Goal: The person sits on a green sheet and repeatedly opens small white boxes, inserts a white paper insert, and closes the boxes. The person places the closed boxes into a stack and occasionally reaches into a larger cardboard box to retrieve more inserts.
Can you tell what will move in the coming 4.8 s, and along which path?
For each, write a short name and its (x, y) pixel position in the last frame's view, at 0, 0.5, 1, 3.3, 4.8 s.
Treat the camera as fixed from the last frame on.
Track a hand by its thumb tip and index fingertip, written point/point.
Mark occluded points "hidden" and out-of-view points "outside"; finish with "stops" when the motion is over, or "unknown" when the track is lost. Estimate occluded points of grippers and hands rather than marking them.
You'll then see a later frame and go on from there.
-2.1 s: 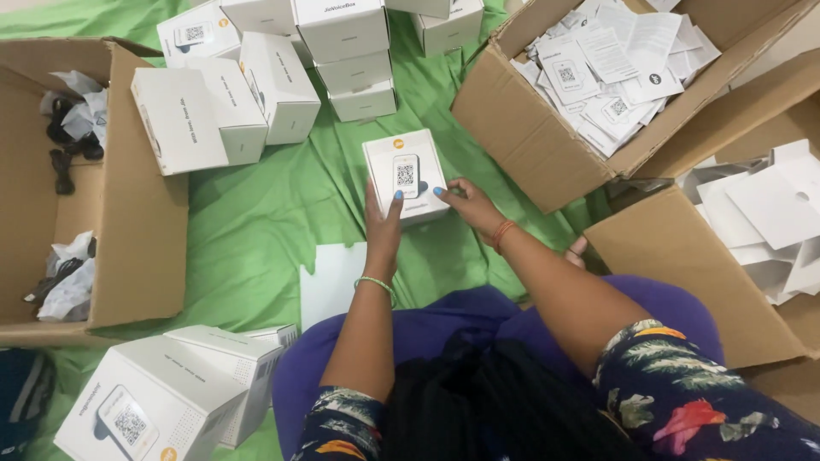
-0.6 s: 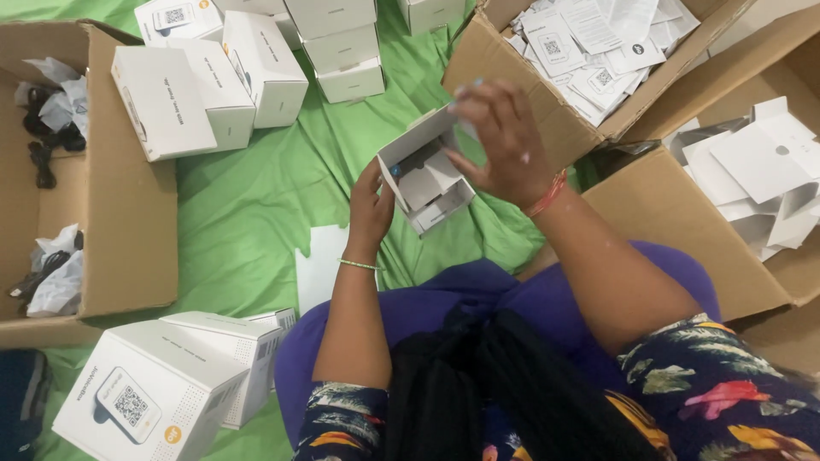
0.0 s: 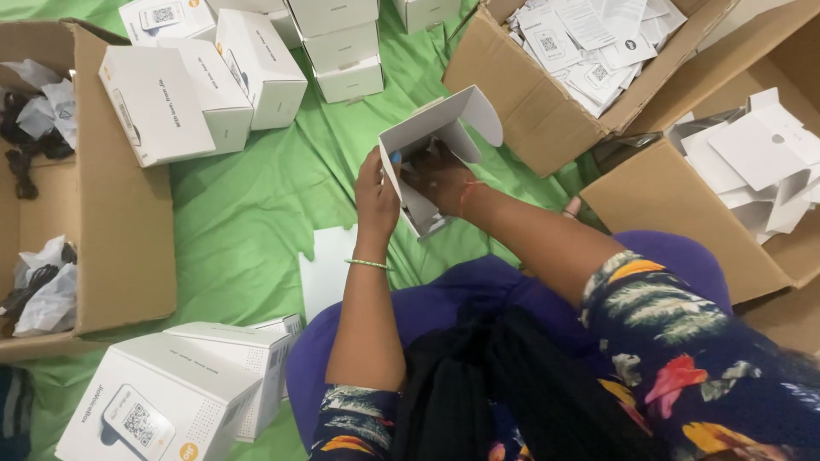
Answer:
white product box with QR picture: (429, 166) (418, 167) (458, 180) hidden (443, 163)
folded white cardboard insert with round holes: (424, 187) (421, 199) outside (779, 151) (779, 151)
white cardboard tray insert with slot: (425, 220) (429, 221) outside outside hidden
left hand: (396, 164)/(389, 144) (383, 162)/(379, 142) (407, 185)/(418, 163) unknown
right hand: (415, 185)/(403, 166) (449, 196)/(427, 170) (795, 160)/outside outside (426, 208)/(411, 185)

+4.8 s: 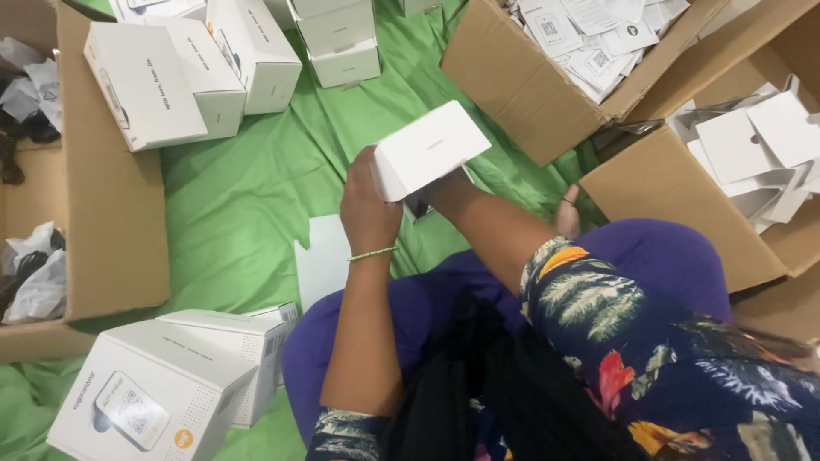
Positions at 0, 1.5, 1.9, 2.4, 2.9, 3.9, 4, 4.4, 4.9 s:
white product box with QR picture: (427, 160) (434, 164) (448, 171) (448, 171) (417, 186) (414, 190) (411, 191) (406, 194) (411, 181)
white paper leaflets: hidden (535, 135) (601, 38) (616, 25) stops
left hand: (388, 183)/(369, 145) (415, 190)/(379, 143) (598, 127)/(626, 73) (558, 88)/(595, 32) (407, 207)/(349, 165) (415, 252)/(377, 187) (416, 258)/(374, 190) (401, 223)/(347, 203) (390, 212)/(363, 197)
right hand: (413, 205)/(398, 182) (559, 137)/(564, 127) (649, 34)/(644, 29) (581, 75)/(634, 23) (455, 189)/(442, 126) (470, 225)/(431, 164) (473, 225)/(429, 169) (473, 229)/(431, 171) (459, 214)/(432, 163)

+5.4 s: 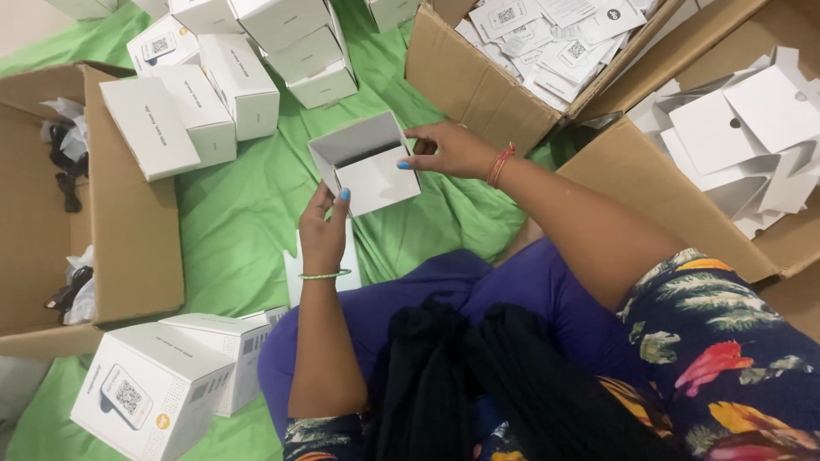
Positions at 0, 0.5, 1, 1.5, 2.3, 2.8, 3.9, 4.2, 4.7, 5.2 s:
white product box with QR picture: (366, 166) (374, 182) (378, 175) (384, 185) outside outside stops
white product box with QR picture: (150, 392) (150, 392) (150, 392) (150, 392) hidden hidden (279, 203) (364, 149) (362, 157) (418, 166)
left hand: (348, 194)/(331, 174) (344, 196)/(346, 195) (342, 188)/(348, 192) (368, 201)/(357, 172) outside outside (250, 218)/(227, 197) (345, 149)/(331, 143) (310, 161)/(332, 151) (382, 174)/(349, 152)
right hand: (405, 169)/(401, 135) (416, 188)/(400, 141) (420, 176)/(402, 138) (413, 201)/(388, 174) outside unknown

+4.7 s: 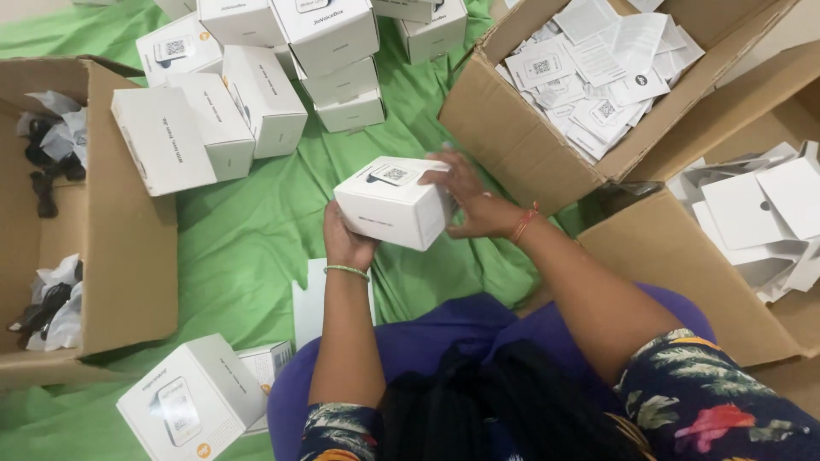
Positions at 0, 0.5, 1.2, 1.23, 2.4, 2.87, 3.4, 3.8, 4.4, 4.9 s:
white product box with QR picture: (395, 202) (450, 217) (424, 196) (423, 197) (429, 226) (412, 206) (416, 206) (393, 185) (494, 223) (494, 223)
folded white cardboard insert with round holes: hidden hidden hidden hidden hidden (420, 236) (417, 244) (419, 231) (619, 52) (673, 72)
white cardboard tray insert with slot: hidden hidden hidden hidden (434, 265) (434, 265) (431, 269) (429, 271) (640, 139) (688, 142)
left hand: (335, 198)/(357, 188) (412, 221)/(374, 191) (402, 211)/(389, 194) (410, 215)/(388, 195) (418, 228)/(412, 190) (397, 201)/(391, 188) (396, 196)/(388, 185) (375, 183)/(370, 173) (418, 235)/(424, 198) (614, 99)/(625, 86)
right hand: (446, 224)/(428, 178) (476, 254)/(445, 174) (449, 226)/(426, 181) (450, 228)/(428, 181) (472, 213)/(457, 199) (443, 261)/(413, 223) (432, 243)/(413, 224) (457, 246)/(427, 201) (599, 137)/(649, 44) (671, 149)/(759, 55)

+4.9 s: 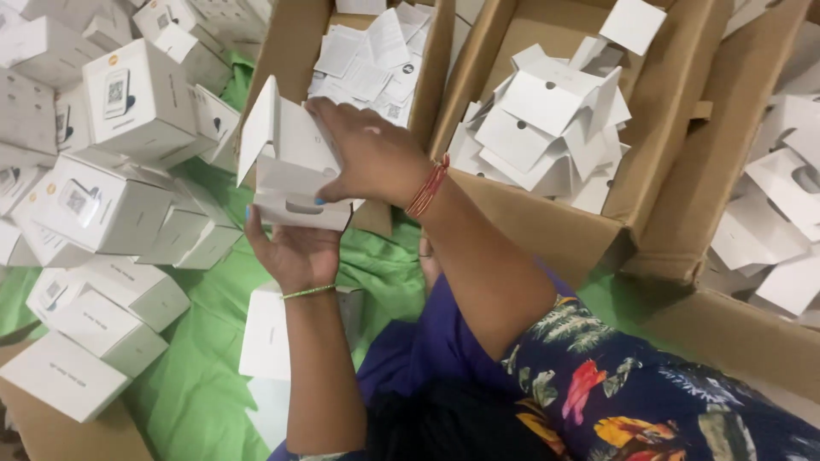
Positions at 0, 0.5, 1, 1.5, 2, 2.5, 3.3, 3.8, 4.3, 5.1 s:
white product box with QR picture: (292, 333) (292, 333) (292, 333) (292, 333) (292, 333) (305, 309) (255, 319) (261, 312) (272, 318) (257, 301)
folded white cardboard insert with round holes: (290, 143) (507, 122) (517, 112) (502, 114) stops
white cardboard tray insert with slot: (302, 207) (322, 199) (426, 144) (758, 164) (799, 176) hidden hidden hidden hidden hidden
white paper leaflets: hidden hidden hidden hidden hidden hidden hidden (339, 281) (332, 169) (364, 115)
left hand: (247, 209)/(282, 167) (263, 218)/(297, 180) (353, 158)/(391, 120) (700, 141)/(691, 137) (418, 153)/(409, 123) (309, 371)/(239, 342) (273, 350)/(237, 322) (263, 345)/(215, 314) (297, 277)/(234, 253) (284, 337)/(227, 316)
right hand: (324, 201)/(318, 98) (489, 178)/(484, 131) (521, 135)/(525, 83) (732, 184)/(775, 108) (614, 172)/(640, 117) (351, 307)/(336, 313) (345, 324)/(304, 305) (310, 317)/(288, 299) (297, 174)/(290, 149) (328, 267)/(265, 241)

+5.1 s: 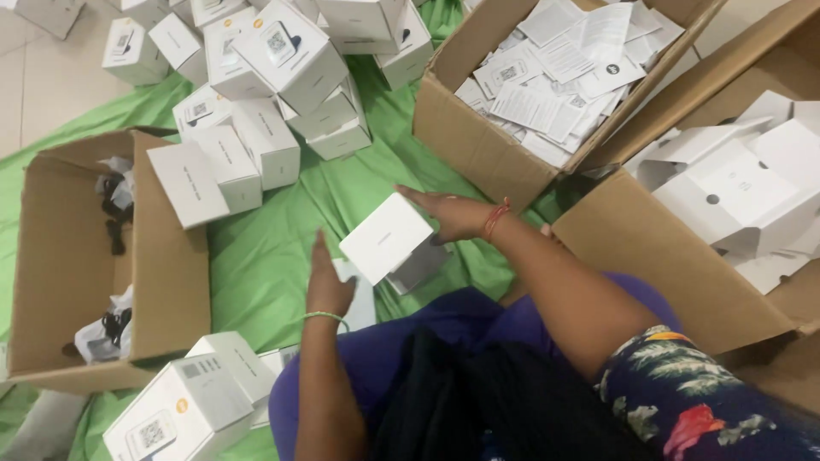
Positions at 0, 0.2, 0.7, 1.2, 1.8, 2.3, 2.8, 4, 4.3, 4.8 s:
white product box with QR picture: (395, 243) (378, 254) (388, 268) (366, 235) (374, 255) (378, 249) (386, 251) (242, 82) (239, 80) (235, 77)
left hand: (350, 277)/(313, 228) (382, 281)/(336, 230) (397, 319)/(368, 249) (338, 253)/(340, 243) (352, 255)/(360, 246) (346, 250)/(351, 248) (363, 267)/(357, 256) (245, 115)/(176, 78) (146, 278)/(59, 258) (138, 454)/(153, 421)
right hand: (434, 238)/(394, 182) (405, 253)/(380, 201) (460, 281)/(399, 229) (406, 223)/(399, 201) (416, 248)/(386, 209) (409, 238)/(401, 209) (421, 246)/(394, 212) unknown

